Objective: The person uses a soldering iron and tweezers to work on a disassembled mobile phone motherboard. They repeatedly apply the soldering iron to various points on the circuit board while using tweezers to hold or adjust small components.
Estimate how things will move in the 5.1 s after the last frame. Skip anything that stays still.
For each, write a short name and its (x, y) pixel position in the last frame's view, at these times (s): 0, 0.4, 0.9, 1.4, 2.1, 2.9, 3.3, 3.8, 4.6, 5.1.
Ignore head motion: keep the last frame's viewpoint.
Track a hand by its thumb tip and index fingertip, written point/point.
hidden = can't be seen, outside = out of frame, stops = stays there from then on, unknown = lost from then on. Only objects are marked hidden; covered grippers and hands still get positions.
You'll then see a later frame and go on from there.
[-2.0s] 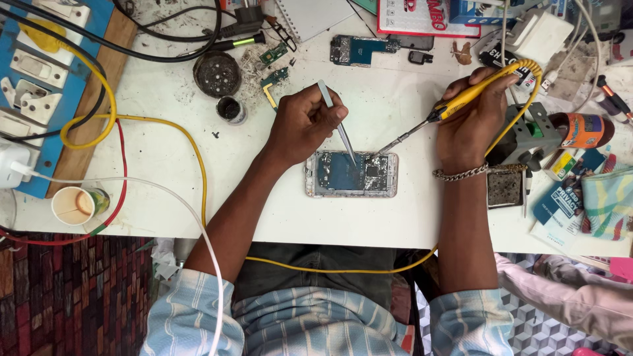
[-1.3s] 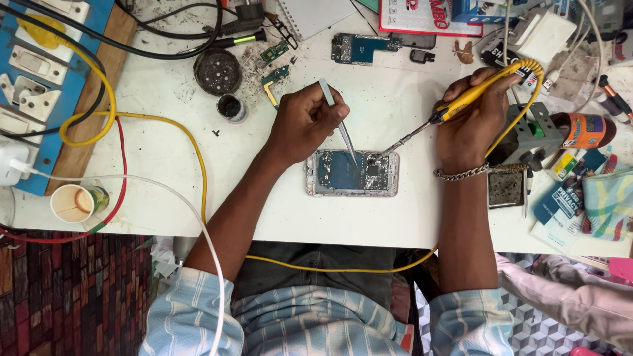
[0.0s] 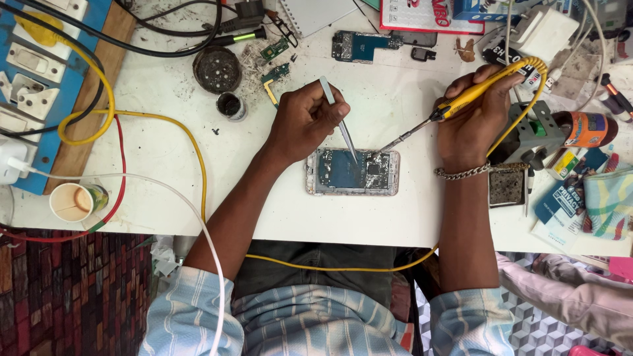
yellow soldering iron: (451, 108) (451, 108) (452, 108) (453, 106) (462, 107) (453, 109) (454, 108) (450, 110) (461, 117) (460, 116)
metal tweezers: (339, 120) (340, 119) (340, 119) (340, 119) (326, 110) (292, 101) (295, 103) (292, 101) (293, 100) (289, 104)
left hand: (346, 106)/(340, 110) (348, 106)/(340, 109) (347, 106)/(340, 109) (347, 104)/(340, 109) (321, 95)/(321, 99) (270, 74)/(278, 63) (263, 73)/(275, 69) (265, 69)/(269, 67) (268, 74)/(269, 68) (272, 79)/(270, 70)

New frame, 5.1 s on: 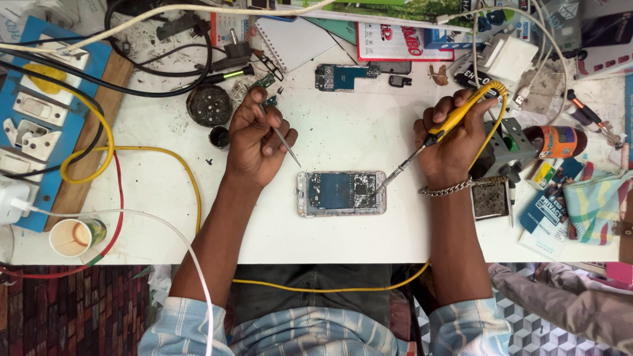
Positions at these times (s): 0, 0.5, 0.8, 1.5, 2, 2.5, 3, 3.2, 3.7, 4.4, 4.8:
metal tweezers: (277, 132) (277, 124) (294, 131) (315, 144) (318, 147) (319, 146) (311, 138) (298, 123) (297, 133) (314, 141) (322, 152)
left hand: (260, 110)/(258, 103) (255, 105)/(259, 97) (279, 114)/(282, 110) (321, 134)/(310, 132) (325, 137)/(313, 137) (325, 137)/(313, 137) (306, 127)/(303, 122) (282, 111)/(280, 104) (287, 116)/(285, 111) (307, 126)/(304, 120) (329, 146)/(315, 143)

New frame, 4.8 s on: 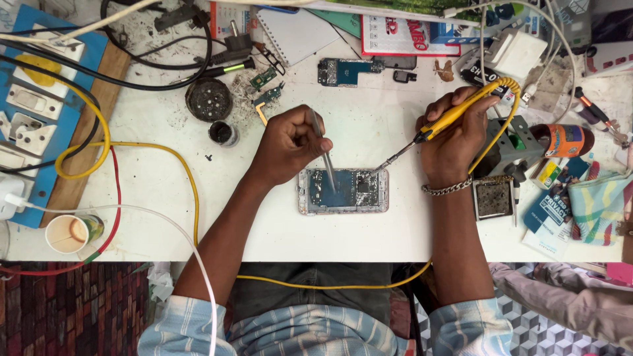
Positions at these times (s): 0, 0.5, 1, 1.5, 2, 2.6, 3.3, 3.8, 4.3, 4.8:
metal tweezers: (323, 148) (303, 126) (287, 128) (293, 131) (291, 123) (295, 124) (291, 130) (298, 119) (295, 130) (298, 131)
left hand: (331, 143)/(317, 139) (283, 113)/(280, 100) (259, 108)/(268, 102) (262, 106)/(269, 99) (268, 104)/(271, 93) (274, 107)/(275, 95) (270, 106)/(274, 99) (277, 106)/(277, 89) (283, 114)/(284, 105) (284, 111)/(288, 105)

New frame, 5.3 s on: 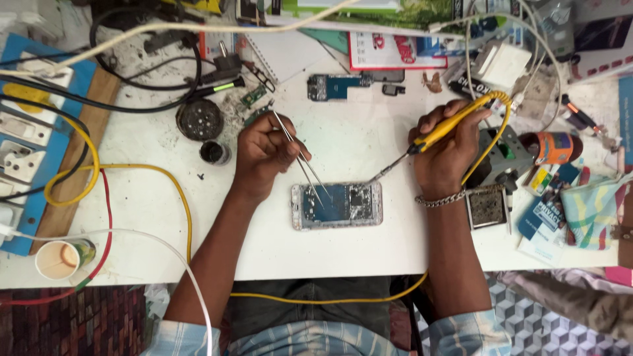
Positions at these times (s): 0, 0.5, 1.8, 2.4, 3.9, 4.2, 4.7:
metal tweezers: (301, 155) (307, 156) (289, 135) (292, 135) (272, 122) (283, 126) (284, 129)
left hand: (297, 144)/(290, 135) (302, 146)/(296, 135) (272, 126)/(268, 110) (277, 129)/(272, 110) (269, 126)/(270, 106) (280, 129)/(273, 105) (280, 126)/(282, 114)

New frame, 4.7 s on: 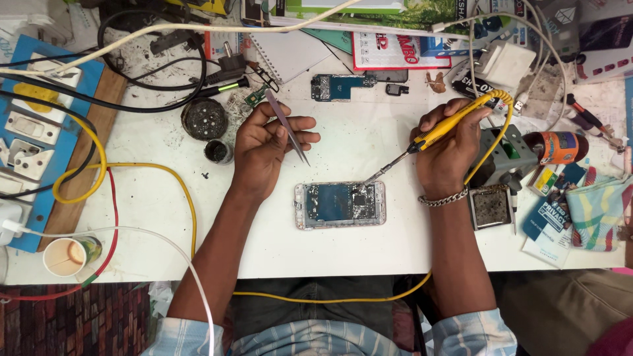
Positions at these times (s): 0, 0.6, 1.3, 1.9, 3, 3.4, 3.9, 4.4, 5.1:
metal tweezers: (288, 129) (305, 144) (314, 151) stops
left hand: (284, 126)/(286, 114) (307, 144)/(298, 133) (319, 153)/(318, 138) (321, 158)/(322, 140) (320, 154)/(322, 137) stops

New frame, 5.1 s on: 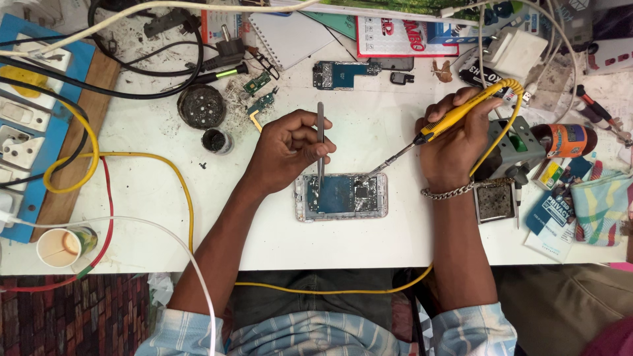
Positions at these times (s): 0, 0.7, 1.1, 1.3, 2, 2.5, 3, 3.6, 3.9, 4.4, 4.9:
metal tweezers: (320, 143) (321, 146) (321, 146) (320, 145) (308, 140) (288, 137) (290, 136) (300, 134) (308, 135) (321, 137) (331, 149)
left hand: (327, 147)/(327, 128) (328, 149)/(328, 129) (327, 150)/(327, 132) (327, 148)/(325, 131) (313, 140)/(310, 128) (271, 120)/(277, 105) (271, 126)/(282, 110) (291, 129)/(293, 107) (307, 133)/(305, 110) (327, 140)/(320, 119) (337, 155)/(334, 133)

